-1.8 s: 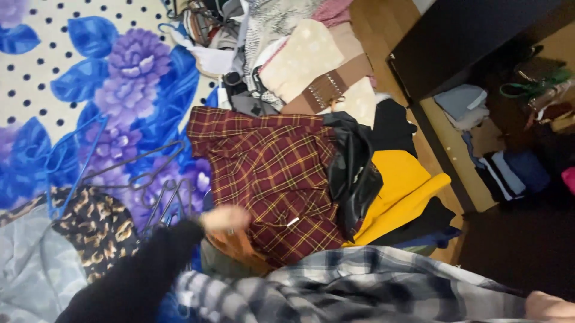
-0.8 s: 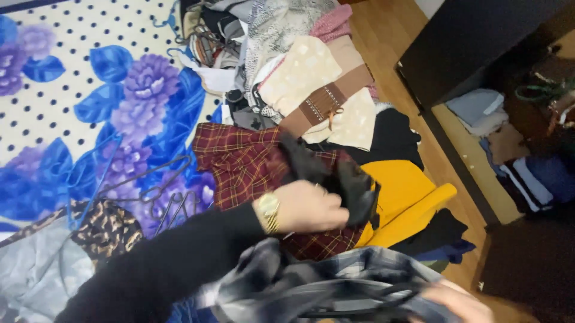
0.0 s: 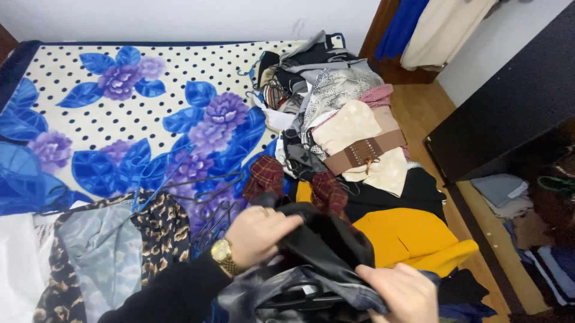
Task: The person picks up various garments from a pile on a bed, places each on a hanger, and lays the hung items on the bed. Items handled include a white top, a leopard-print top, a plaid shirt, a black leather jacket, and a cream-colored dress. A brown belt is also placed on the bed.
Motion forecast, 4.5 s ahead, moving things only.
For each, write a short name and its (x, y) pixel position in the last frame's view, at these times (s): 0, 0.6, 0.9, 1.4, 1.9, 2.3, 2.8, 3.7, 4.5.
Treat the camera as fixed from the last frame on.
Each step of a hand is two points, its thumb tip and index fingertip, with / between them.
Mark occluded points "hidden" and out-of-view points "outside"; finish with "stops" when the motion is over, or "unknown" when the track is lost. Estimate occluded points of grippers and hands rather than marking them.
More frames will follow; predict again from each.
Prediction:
black and white plaid shirt on a hanger: (301, 301) (311, 280) (264, 303) (238, 297) (209, 293) (147, 299) (126, 288) (28, 291) outside
red plaid and black leather jacket: (310, 224) (202, 256) (226, 232) (194, 264) (143, 267) (161, 224) (174, 210) (145, 238) outside
left hand: (281, 231)/(299, 222) (210, 214)/(203, 216) (236, 257)/(243, 238) (190, 237)/(185, 212) (121, 240)/(125, 221) (45, 261)/(45, 236) (12, 270)/(3, 253) outside unknown
right hand: (365, 303)/(360, 273) (385, 235)/(394, 225) (316, 227)/(324, 217) (257, 245)/(267, 231) (226, 255)/(221, 239) (235, 192)/(223, 182) (234, 166)/(229, 169) (156, 261)/(155, 252) outside

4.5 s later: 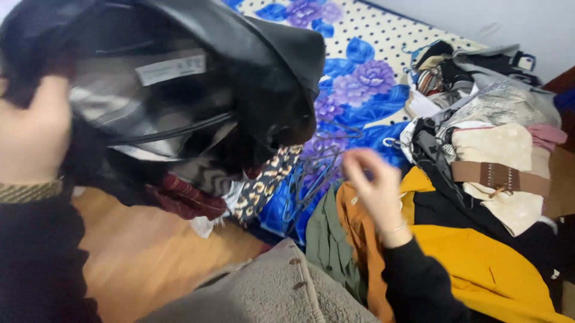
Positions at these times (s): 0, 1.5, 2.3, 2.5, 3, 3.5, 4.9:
black and white plaid shirt on a hanger: (153, 112) (180, 214) (192, 226) (197, 238) (209, 219) (191, 227) outside
red plaid and black leather jacket: (216, 90) (150, 211) (162, 210) (166, 220) (176, 214) (159, 217) (3, 228)
left hand: (73, 59)/(48, 27) (99, 174)/(98, 152) (114, 148)/(129, 155) (122, 161)/(133, 170) (118, 226)/(132, 214) (89, 214)/(83, 194) outside
right hand: (345, 162)/(340, 162) (219, 192)/(219, 193) (210, 226)/(222, 223) (211, 233)/(220, 244) (216, 203)/(223, 214) (208, 208)/(211, 201) outside

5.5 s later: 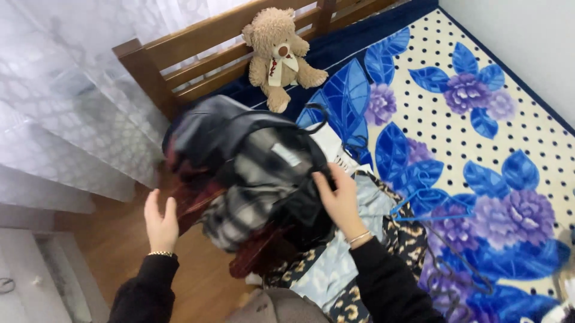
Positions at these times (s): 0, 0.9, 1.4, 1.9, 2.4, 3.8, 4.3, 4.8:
black and white plaid shirt on a hanger: (256, 184) (279, 181) stops
red plaid and black leather jacket: (238, 166) (274, 183) stops
leopard-print garment with pale blue lining: (359, 233) (359, 233) (359, 233) (359, 233) (358, 253) outside outside outside
left hand: (170, 201)/(156, 191) (247, 198)/(246, 191) (283, 267)/(288, 267) (330, 320)/(329, 299) (342, 308)/(337, 295) outside outside outside
right hand: (317, 172)/(319, 170) (343, 230)/(343, 229) outside outside outside outside outside outside

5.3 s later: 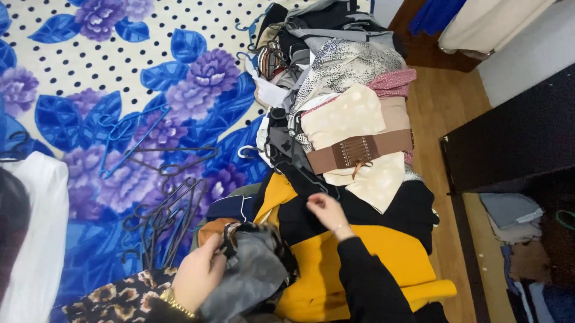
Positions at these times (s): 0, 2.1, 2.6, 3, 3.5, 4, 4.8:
leopard-print garment with pale blue lining: (234, 274) (236, 258) stops
cream and pink dresses on a black hanger: (358, 144) (104, 174) outside outside outside outside outside
wide brown corset belt: (358, 151) (218, 116) outside outside outside outside hidden
left hand: (217, 259)/(215, 255) outside outside outside outside outside outside

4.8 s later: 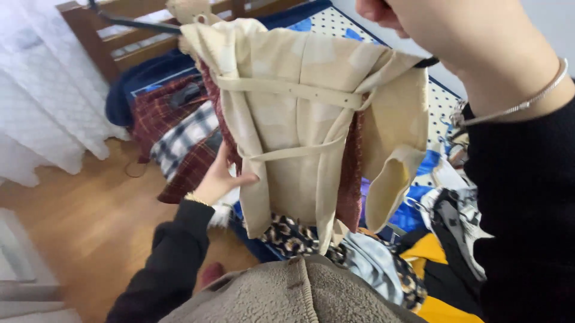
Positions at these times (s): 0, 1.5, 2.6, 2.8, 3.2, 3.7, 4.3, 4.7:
cream and pink dresses on a black hanger: (296, 126) (225, 129) (221, 123) stops
wide brown corset belt: hidden (264, 205) (260, 219) (257, 211) (254, 199) (268, 122) (281, 119) (283, 102)
left hand: (256, 175)/(235, 132) (175, 155)/(167, 150) (214, 184)/(217, 185) (220, 193)/(224, 196) (219, 195)/(222, 198) (261, 150)/(259, 125) (271, 122)/(270, 122) (271, 110)/(270, 110)
right hand: (388, 3)/(394, 15) (287, 76)/(285, 83) (280, 215)/(281, 236) (267, 209)/(269, 223) (272, 207)/(273, 214) (274, 124)/(276, 124) (314, 113)/(307, 124) (295, 101)/(298, 97)

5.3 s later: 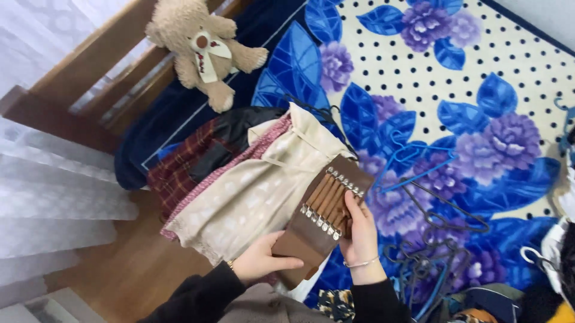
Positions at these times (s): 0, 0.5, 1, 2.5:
leopard-print garment with pale blue lining: (337, 305) hidden hidden outside
wide brown corset belt: (323, 215) (267, 205) (283, 112) (301, 91)
left hand: (302, 262)/(300, 248) (266, 191)/(266, 193) (254, 174)/(249, 160) (317, 304)/(321, 279)
right hand: (346, 193)/(343, 193) (299, 200)/(262, 218) (268, 117)/(276, 110) outside

